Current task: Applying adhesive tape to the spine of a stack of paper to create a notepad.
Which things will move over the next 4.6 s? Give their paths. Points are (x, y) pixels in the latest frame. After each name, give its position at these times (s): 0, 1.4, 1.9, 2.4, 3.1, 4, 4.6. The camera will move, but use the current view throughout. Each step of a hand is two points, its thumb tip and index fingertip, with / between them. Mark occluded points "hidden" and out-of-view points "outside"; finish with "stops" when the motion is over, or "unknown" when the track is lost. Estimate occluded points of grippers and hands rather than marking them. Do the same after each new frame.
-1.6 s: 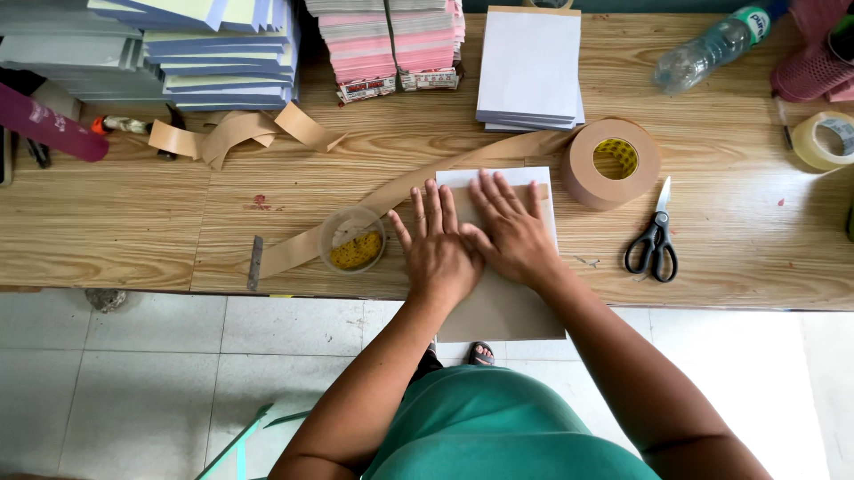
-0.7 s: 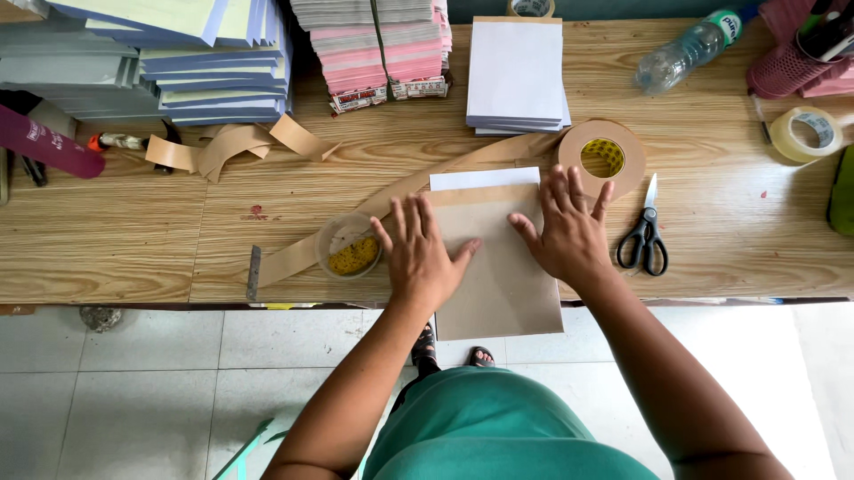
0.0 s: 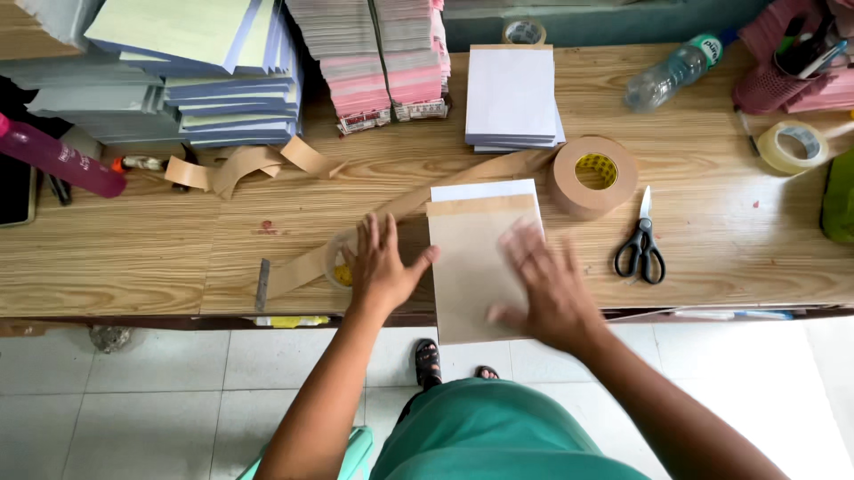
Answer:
notepad with brown taped spine: (486, 267) (553, 254) (585, 269) (586, 311) (587, 267) (571, 268) (502, 294)
black-handled scissors: (643, 236) (643, 236) (648, 232) (663, 260) (697, 219) (711, 165) (691, 177)
left hand: (439, 240)/(388, 214) (478, 220)/(484, 234) (523, 220)/(528, 220) (561, 223)/(577, 219) (566, 185)/(579, 184) (562, 168)/(579, 174) (556, 186)/(558, 203)
right hand: (487, 305)/(508, 232) (657, 242)/(625, 233) (630, 262)/(653, 253) (628, 294)/(664, 294) (647, 299)/(681, 228) (668, 281)/(687, 194) (697, 275)/(693, 182)

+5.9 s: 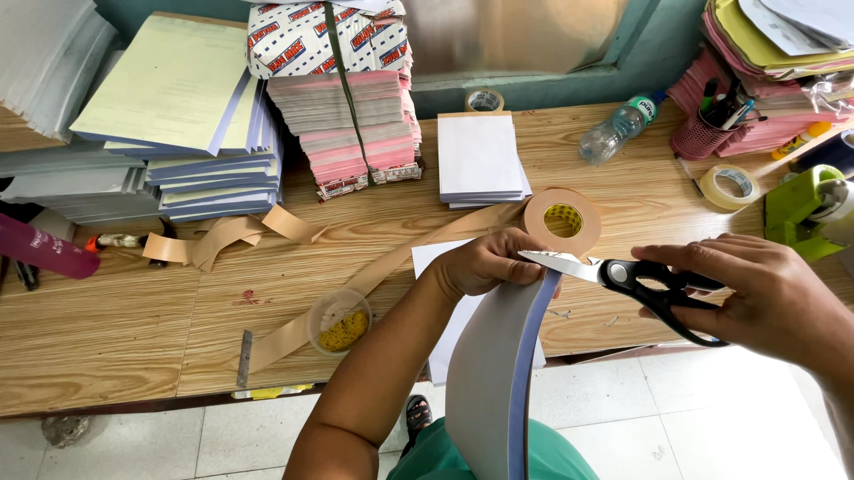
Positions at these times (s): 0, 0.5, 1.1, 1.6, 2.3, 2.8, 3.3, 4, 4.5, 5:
notepad with brown taped spine: (496, 373) (497, 369) (561, 268) (556, 292) (555, 275) (555, 271) (557, 271) (580, 280) (595, 274) (602, 270)
black-handled scissors: (624, 277) (626, 275) (627, 265) (597, 249) (611, 249) (646, 236) (620, 240) (628, 269) stops
left hand: (538, 272)/(554, 288) (539, 273)/(559, 277) (538, 226)/(540, 219) (532, 219)/(540, 219) (531, 219)/(544, 215) (529, 217)/(540, 214) (530, 215)/(542, 215) (542, 228)/(550, 223) (586, 232)/(589, 218) (585, 233)/(587, 220)
right hand: (657, 312)/(641, 253) (662, 311)/(644, 249) (633, 324)/(647, 250) (625, 275)/(635, 232) (635, 271)/(645, 234) (652, 267)/(675, 227) (639, 257)/(655, 227) (641, 267)/(650, 241) (597, 241)/(604, 223) (714, 238)/(679, 252)

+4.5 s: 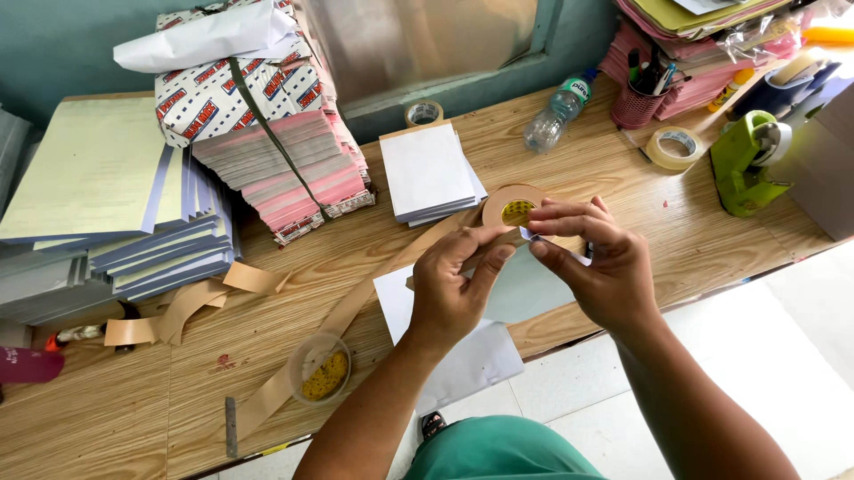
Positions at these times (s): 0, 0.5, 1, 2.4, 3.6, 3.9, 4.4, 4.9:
notepad with brown taped spine: (528, 283) (534, 279) (576, 304) (557, 268) (418, 159) (408, 166) stops
left hand: (506, 246)/(509, 229) (507, 246)/(510, 231) (584, 280)/(585, 263) (509, 270)/(506, 248) (297, 382)/(293, 379) (283, 395)/(291, 412) (244, 351)/(245, 347) (285, 295)/(279, 277)
right hand: (528, 246)/(530, 228) (638, 220)/(611, 239) (578, 309)/(585, 275) (600, 244)/(587, 250) (455, 178)/(457, 181) (498, 229)/(505, 208) (632, 282)/(640, 262) (638, 327)/(648, 315)

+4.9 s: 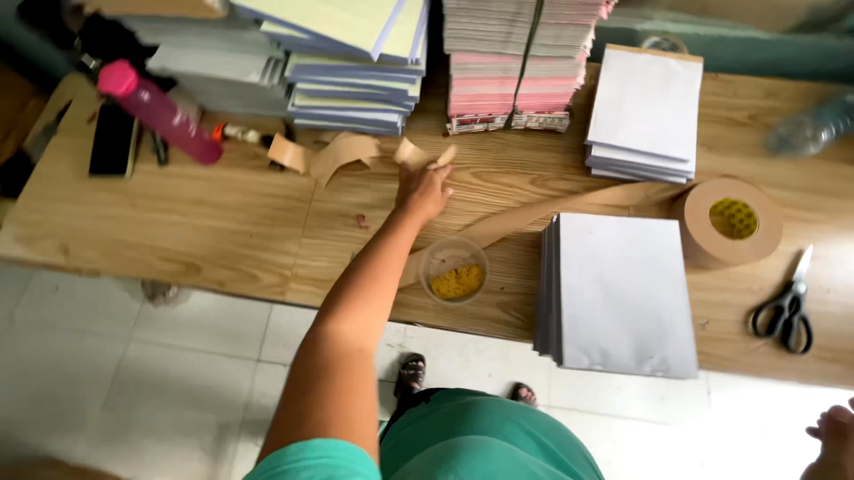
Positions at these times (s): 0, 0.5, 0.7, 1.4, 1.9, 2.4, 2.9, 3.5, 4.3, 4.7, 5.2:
short strip of brown paper tape: (419, 156) (474, 252) (463, 263) (476, 321) (503, 338) (466, 276) (467, 284) (472, 314) (519, 379) (599, 421) (625, 402)
left hand: (456, 187)/(455, 167) (457, 247)/(462, 226) (442, 261)/(444, 234) (455, 295)/(476, 281) (486, 351)/(512, 310) (463, 265)/(450, 274) (450, 302)/(472, 265) (457, 295)/(479, 284) (492, 351)/(500, 334) (562, 396)/(562, 385) (577, 381)/(565, 375)
right hand: (834, 403)/(848, 395) (481, 290)/(498, 265) (473, 289)/(487, 281) (485, 346)/(494, 338) (507, 355)/(512, 357) (478, 312)/(491, 294) (474, 307)/(488, 302) (474, 341)/(489, 327) (559, 411)/(558, 398) (660, 442)/(661, 414) (698, 409)/(717, 399)

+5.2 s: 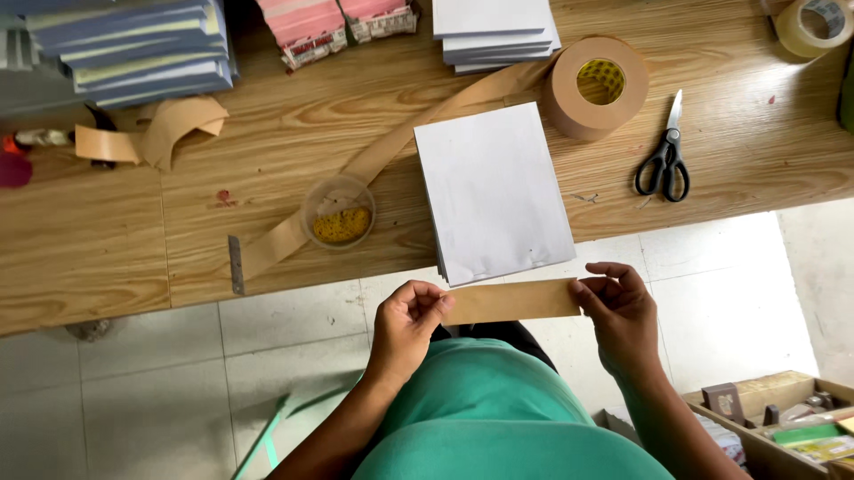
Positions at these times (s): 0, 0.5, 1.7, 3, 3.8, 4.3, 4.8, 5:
short strip of brown paper tape: (512, 300) (519, 283) stops
left hand: (453, 299)/(444, 297) (460, 285)/(449, 284) (458, 278)/(447, 281) (458, 278)/(449, 281) (458, 278)/(448, 281) (458, 281)/(443, 279) stops
right hand: (571, 287)/(587, 272) (577, 259)/(594, 246) (576, 254)/(587, 239) (576, 255)/(588, 242) (577, 254)/(586, 241) (577, 259)/(589, 247) (578, 258)/(582, 245) (575, 255)/(582, 242)

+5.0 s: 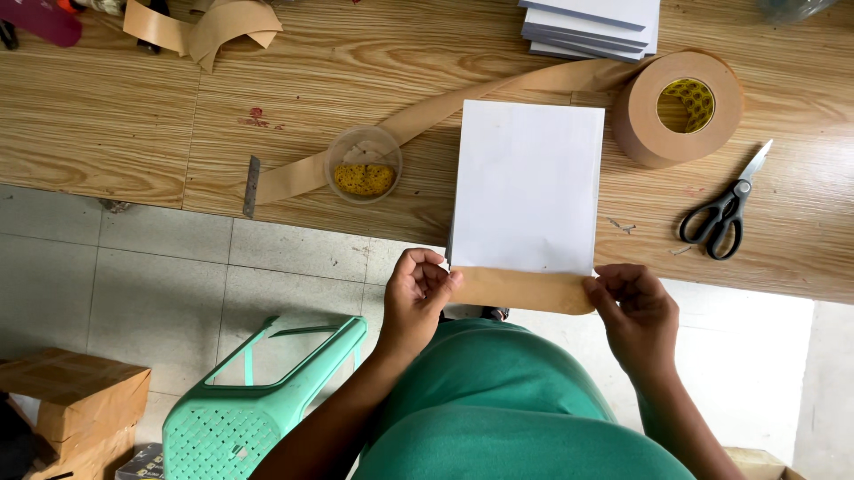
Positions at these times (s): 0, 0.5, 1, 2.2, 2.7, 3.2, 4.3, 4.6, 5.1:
left hand: (458, 274)/(442, 262) (455, 270)/(439, 263) (455, 270)/(439, 265) (432, 259)/(430, 256) (413, 256)/(406, 243) (454, 267)/(443, 250) (499, 263)/(473, 207) (513, 277)/(451, 200) (466, 262)/(420, 206)
right hand: (587, 285)/(600, 274) (587, 285)/(599, 275) (586, 283)/(600, 273) (602, 277)/(604, 269) (659, 259)/(634, 270) (555, 269)/(550, 264) (577, 275)/(599, 225) (512, 342)/(531, 274) (550, 336)/(593, 269)

